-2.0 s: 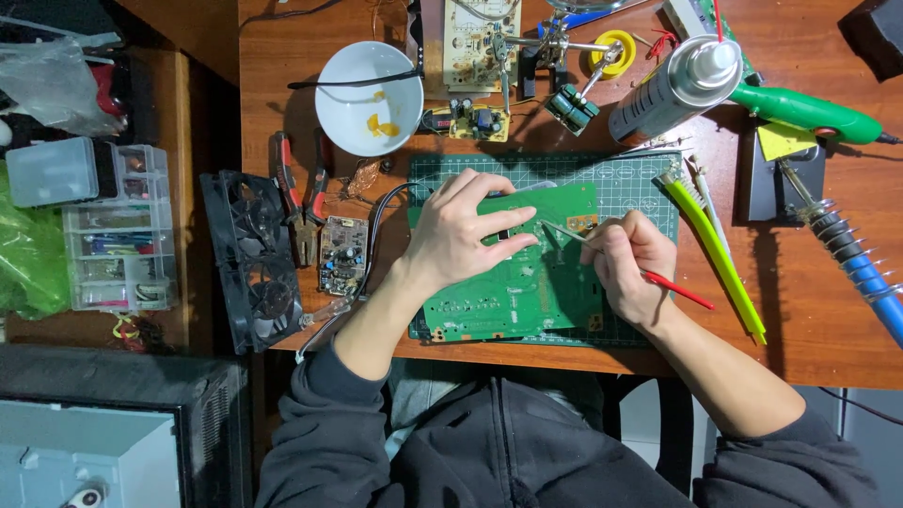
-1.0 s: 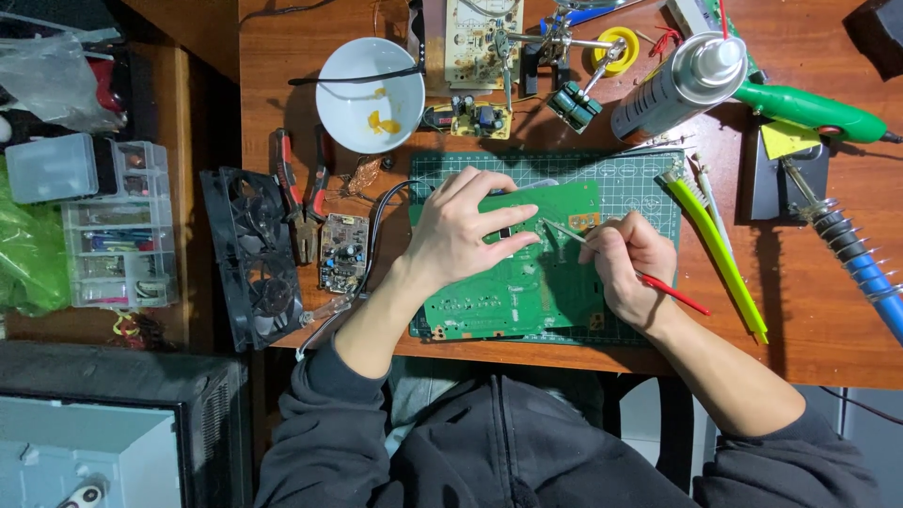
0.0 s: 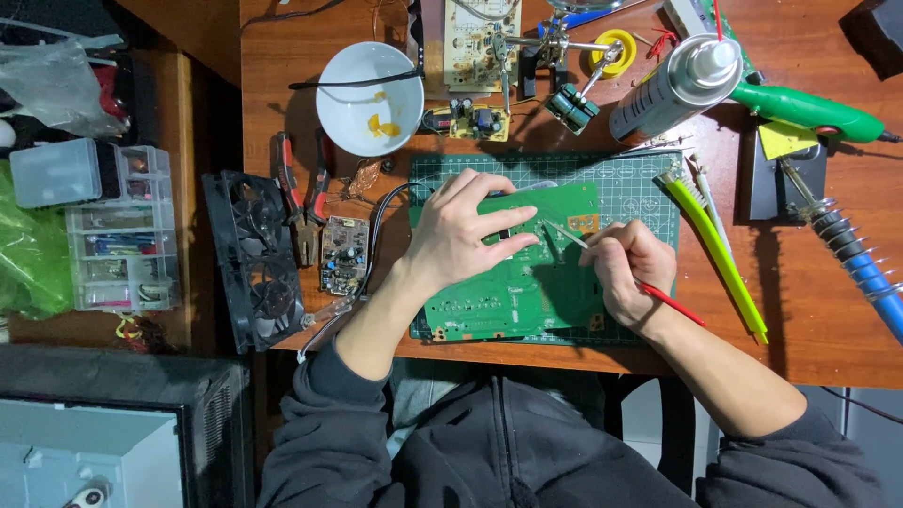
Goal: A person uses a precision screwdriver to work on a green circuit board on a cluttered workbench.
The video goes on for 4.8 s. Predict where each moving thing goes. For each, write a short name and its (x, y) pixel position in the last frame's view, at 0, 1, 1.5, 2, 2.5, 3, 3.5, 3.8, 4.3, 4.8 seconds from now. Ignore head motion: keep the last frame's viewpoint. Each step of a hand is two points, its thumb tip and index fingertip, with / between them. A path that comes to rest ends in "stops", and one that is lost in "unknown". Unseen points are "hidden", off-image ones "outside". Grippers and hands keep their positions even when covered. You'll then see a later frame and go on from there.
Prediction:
red-handled precision screwdriver: (625, 274) (622, 278) (622, 278) (619, 282) (617, 286) (615, 291) (612, 297) (622, 293) stops
left hand: (533, 234)/(532, 214) (533, 234)/(532, 214) (534, 234)/(531, 214) (533, 234)/(532, 214) (534, 234)/(533, 213) (535, 234)/(532, 209) (532, 224)/(526, 224) (526, 214)/(531, 210) (540, 229)/(542, 219) (538, 229)/(546, 209)
right hand: (601, 233)/(597, 262) (598, 242)/(598, 269) (602, 241)/(603, 267) (596, 240)/(594, 269) (596, 251)/(593, 274) (591, 264)/(593, 277) (589, 276)/(586, 285) (601, 259)/(598, 281) (606, 256)/(605, 285) (606, 253)/(602, 280)

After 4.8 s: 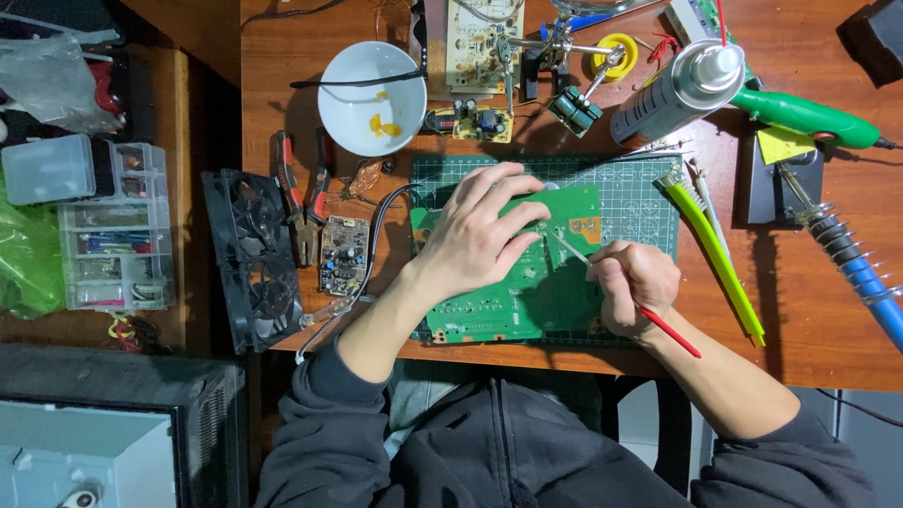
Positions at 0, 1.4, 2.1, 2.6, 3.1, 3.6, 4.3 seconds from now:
red-handled precision screwdriver: (626, 295) (619, 286) (630, 276) (627, 275) (626, 279) (628, 276) (630, 270)
right hand: (607, 256)/(602, 282) (603, 250)/(595, 275) (613, 236)/(606, 268) (608, 233)/(602, 263) (608, 238)/(599, 266) (606, 234)/(602, 266) (616, 229)/(609, 262)

